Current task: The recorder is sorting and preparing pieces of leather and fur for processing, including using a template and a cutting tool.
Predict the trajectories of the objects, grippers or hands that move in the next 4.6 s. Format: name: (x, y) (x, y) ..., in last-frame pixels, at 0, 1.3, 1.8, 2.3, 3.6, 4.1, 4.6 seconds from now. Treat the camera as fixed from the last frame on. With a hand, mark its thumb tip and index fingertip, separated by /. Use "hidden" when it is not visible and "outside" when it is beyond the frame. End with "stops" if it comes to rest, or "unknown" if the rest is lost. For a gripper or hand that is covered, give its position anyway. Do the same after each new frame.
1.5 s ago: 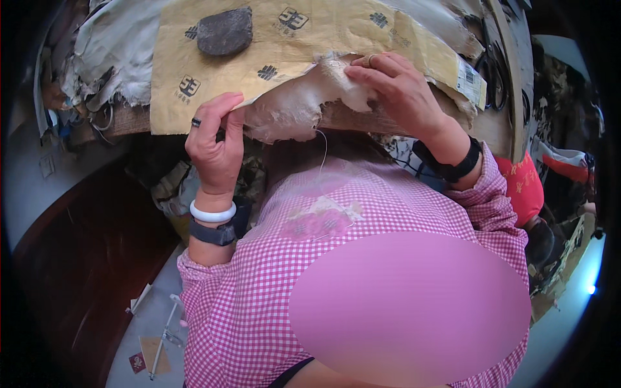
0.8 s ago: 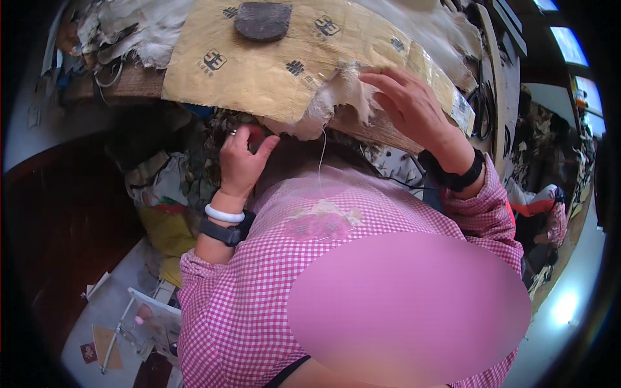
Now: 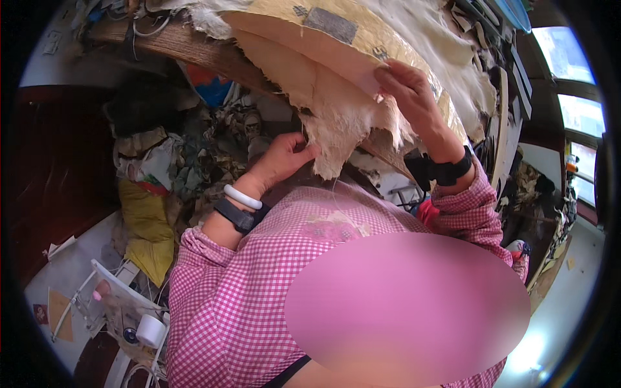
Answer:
yellow paper template: (354, 44) (352, 65) (354, 55) stops
large pale fur hide: (412, 39) outside outside outside outside outside outside
long wooden strop: (503, 131) (503, 131) (503, 131) (503, 131) (503, 131) (503, 131) (501, 153)
left hand: (320, 150)/(319, 148) (303, 146)/(295, 154) (282, 15)/outside outside outside (282, 4)/outside (262, 44)/(267, 10)
right hand: (375, 75)/(369, 75) (316, 121)/(294, 91) (406, 60)/(412, 38) (413, 69)/(417, 47) (417, 64)/(421, 45) (409, 54)/(416, 36) (486, 174)/(493, 171)

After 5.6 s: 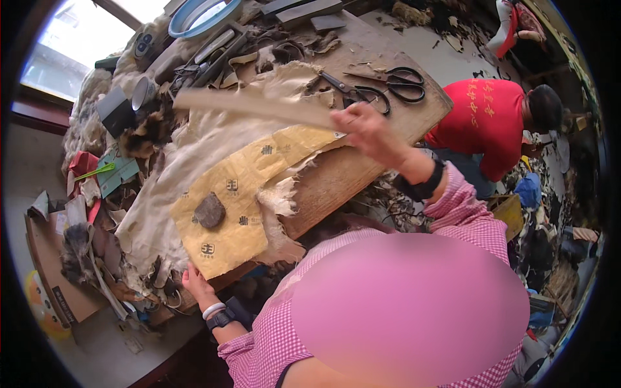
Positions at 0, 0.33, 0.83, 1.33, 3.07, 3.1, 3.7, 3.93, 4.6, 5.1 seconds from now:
large pale fur hide: (199, 155) (199, 155) (199, 155) (199, 155) (179, 173) (179, 173) (174, 174) (173, 173) (186, 167) (188, 168)
long wooden strop: (281, 112) (288, 143) stops
black-handled scissors: (390, 82) (390, 82) (392, 75) (391, 65) stops
black-handled scissors: (349, 93) (349, 93) (349, 93) (351, 91) (372, 80) stops
left hand: (188, 262)/(188, 264) (194, 267)/(197, 266) (200, 263)/(199, 259) (199, 262)/(201, 260) (199, 264)/(197, 265) stops
right hand: (351, 137)/(337, 115) (351, 121)/(346, 108) (399, 84)/(401, 73) (357, 104)/(365, 91) (289, 173)/(285, 170) (291, 174)/(286, 171) (291, 137)/(284, 131) (293, 130)/(285, 122) (280, 59)/(276, 51) (239, 82)/(240, 86)

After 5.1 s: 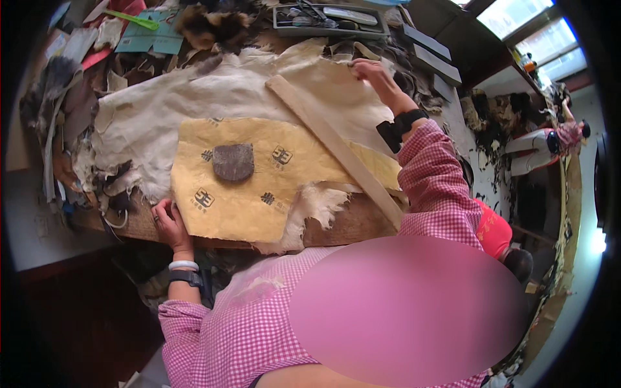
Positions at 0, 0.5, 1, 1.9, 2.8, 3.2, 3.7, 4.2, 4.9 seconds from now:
large pale fur hide: (238, 97) (131, 187) stops
long wooden strop: (338, 145) (338, 145) (338, 145) (338, 145) (320, 161) (276, 205) (303, 230) (315, 234) (294, 221)
dark flat-bladed knife: hidden hidden hidden (347, 96) (354, 246) (314, 292) (305, 249) (334, 237) (352, 271)
left hand: (173, 203)/(168, 203) (173, 204)/(169, 203) (173, 204)/(168, 201) (174, 200)/(170, 197) (200, 173)/(201, 148) (218, 128)/(205, 104) (229, 136)/(222, 100) (273, 127)/(256, 105) (226, 111)/(214, 93)
right hand: (352, 67)/(347, 70) (352, 89)/(338, 77) (339, 82)/(333, 79) (361, 106)/(364, 99) (347, 256)/(347, 249) (307, 300)/(304, 298) (302, 251)/(309, 255) (325, 226)/(328, 238) (362, 245)/(352, 248)

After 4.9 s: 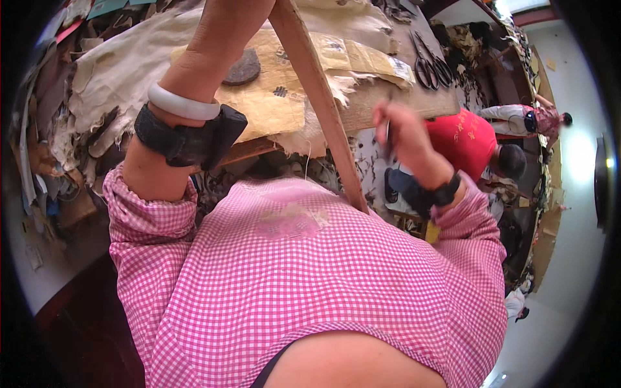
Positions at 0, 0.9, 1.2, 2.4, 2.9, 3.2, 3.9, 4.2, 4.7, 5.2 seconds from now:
long wooden strop: (320, 97) (363, 109) (333, 105) (342, 115) (331, 113) (361, 124) (324, 121) (341, 123) (340, 122) (331, 117)
dark flat-bladed knife: (388, 134) (396, 85) (369, 167) (373, 145) (380, 197) (392, 112) (390, 122) (377, 177) (373, 186) (381, 194)
right hand: (389, 108)/(379, 117) (392, 48)/(387, 69) (355, 145)/(357, 153) (357, 118)/(356, 127) (359, 158)/(358, 165) (386, 77)/(377, 94) (401, 97)/(388, 99) (357, 142)/(358, 154) (359, 150)/(353, 154) (364, 156)/(357, 161)

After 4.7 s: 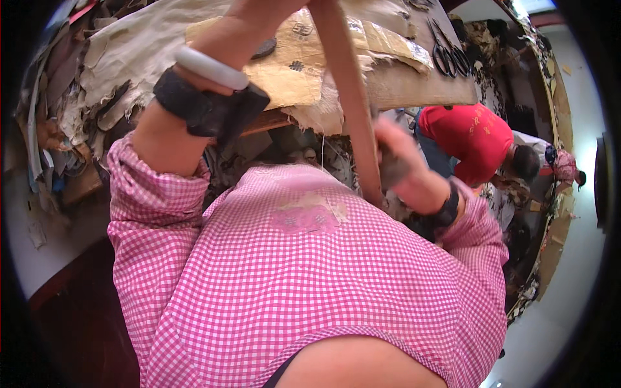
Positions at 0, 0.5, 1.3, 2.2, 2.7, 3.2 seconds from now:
long wooden strop: (352, 97) (343, 92) (320, 44) (319, 4) stops
dark flat-bladed knife: (389, 163) (397, 174) (372, 61) (411, 41) (410, 53) (398, 36)
left hand: outside outside outside (331, 64)/(319, 41) (336, 64)/(336, 35) (332, 69)/(340, 42)
right hand: (373, 125)/(367, 130) (378, 134)/(371, 139) (361, 79)/(366, 77) (410, 47)/(412, 37) (412, 62)/(417, 54) (400, 43)/(402, 34)

